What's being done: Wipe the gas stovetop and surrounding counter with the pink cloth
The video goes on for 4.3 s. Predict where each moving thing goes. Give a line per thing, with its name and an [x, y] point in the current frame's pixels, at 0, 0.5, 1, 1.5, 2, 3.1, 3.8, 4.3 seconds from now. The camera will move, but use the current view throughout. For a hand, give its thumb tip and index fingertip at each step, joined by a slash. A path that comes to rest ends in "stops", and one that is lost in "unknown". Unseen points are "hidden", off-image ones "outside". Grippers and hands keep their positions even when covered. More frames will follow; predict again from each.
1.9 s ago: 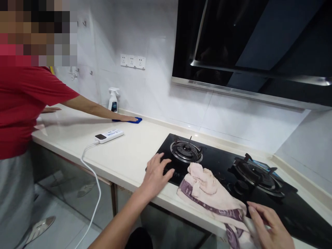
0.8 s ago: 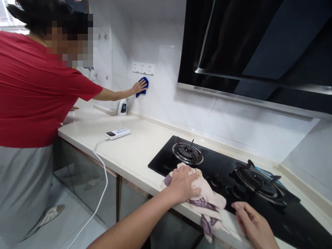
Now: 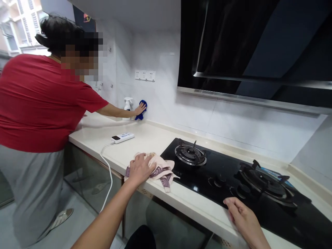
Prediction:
pink cloth with purple trim: [156, 169] [158, 172] [161, 175] [187, 196] [216, 216] [214, 214] [236, 227] outside
left hand: [153, 163]/[153, 156] [154, 169]/[151, 162] [157, 175]/[154, 167] [186, 199]/[183, 186] [228, 231]/[217, 210] [168, 194]/[168, 187] [165, 193]/[168, 186] [165, 193]/[168, 186]
right hand: [226, 199]/[225, 207] [230, 202]/[227, 205] [232, 201]/[229, 206] [232, 201]/[229, 205] [233, 202]/[231, 207] [194, 202]/[196, 194] [224, 229]/[226, 211] [300, 235]/[300, 231]

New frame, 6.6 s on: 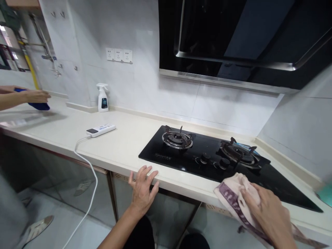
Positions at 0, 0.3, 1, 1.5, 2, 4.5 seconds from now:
pink cloth with purple trim: [244, 202] [246, 202] [217, 196] [215, 195] [207, 193] hidden
left hand: [155, 180]/[157, 173] [155, 179]/[157, 173] [155, 179]/[157, 172] [158, 189]/[161, 180] [160, 192]/[163, 183] unknown
right hand: [244, 191]/[248, 186] [246, 191]/[251, 189] [213, 190]/[219, 184] [213, 193]/[218, 187] [203, 188]/[208, 181] [236, 192]/[232, 186]

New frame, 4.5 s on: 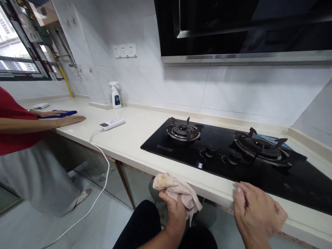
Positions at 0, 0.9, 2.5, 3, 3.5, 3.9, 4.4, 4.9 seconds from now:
pink cloth with purple trim: hidden [150, 181] outside [246, 228] [254, 233] [261, 238] outside [224, 221]
right hand: [243, 190]/[240, 183] [243, 201]/[238, 189] unknown

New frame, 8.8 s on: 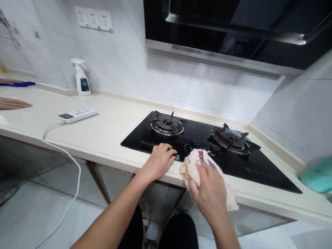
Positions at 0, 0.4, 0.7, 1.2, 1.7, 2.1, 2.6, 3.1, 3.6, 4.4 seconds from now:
pink cloth with purple trim: [202, 174] [202, 177] [212, 182] [228, 185] [209, 177] [210, 178] [208, 180] [208, 179] stops
right hand: [195, 177]/[196, 166] [197, 182]/[199, 172] [213, 185]/[215, 177] [226, 180]/[232, 179] [206, 179]/[210, 174] [208, 181]/[211, 175] stops

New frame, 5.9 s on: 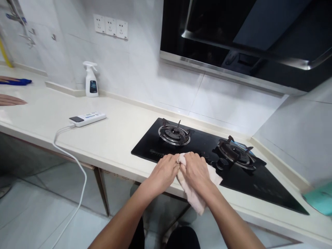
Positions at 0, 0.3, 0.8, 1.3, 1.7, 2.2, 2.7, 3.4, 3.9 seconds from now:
pink cloth with purple trim: [196, 183] [190, 170] [189, 161] [188, 163] [183, 167] [188, 167] [190, 162] [192, 158] [192, 156]
left hand: [178, 164]/[182, 160] [170, 163]/[174, 157] [169, 164]/[173, 159] [171, 167]/[173, 155] [175, 182]/[174, 148] [174, 175]/[174, 152] [174, 174]/[173, 160] stops
right hand: [184, 163]/[185, 163] [181, 151]/[184, 152] [180, 145]/[184, 146] [178, 149]/[182, 149] [171, 163]/[169, 157] [180, 156]/[184, 154] [186, 149]/[189, 150] [191, 145]/[190, 147] [193, 147]/[190, 145]

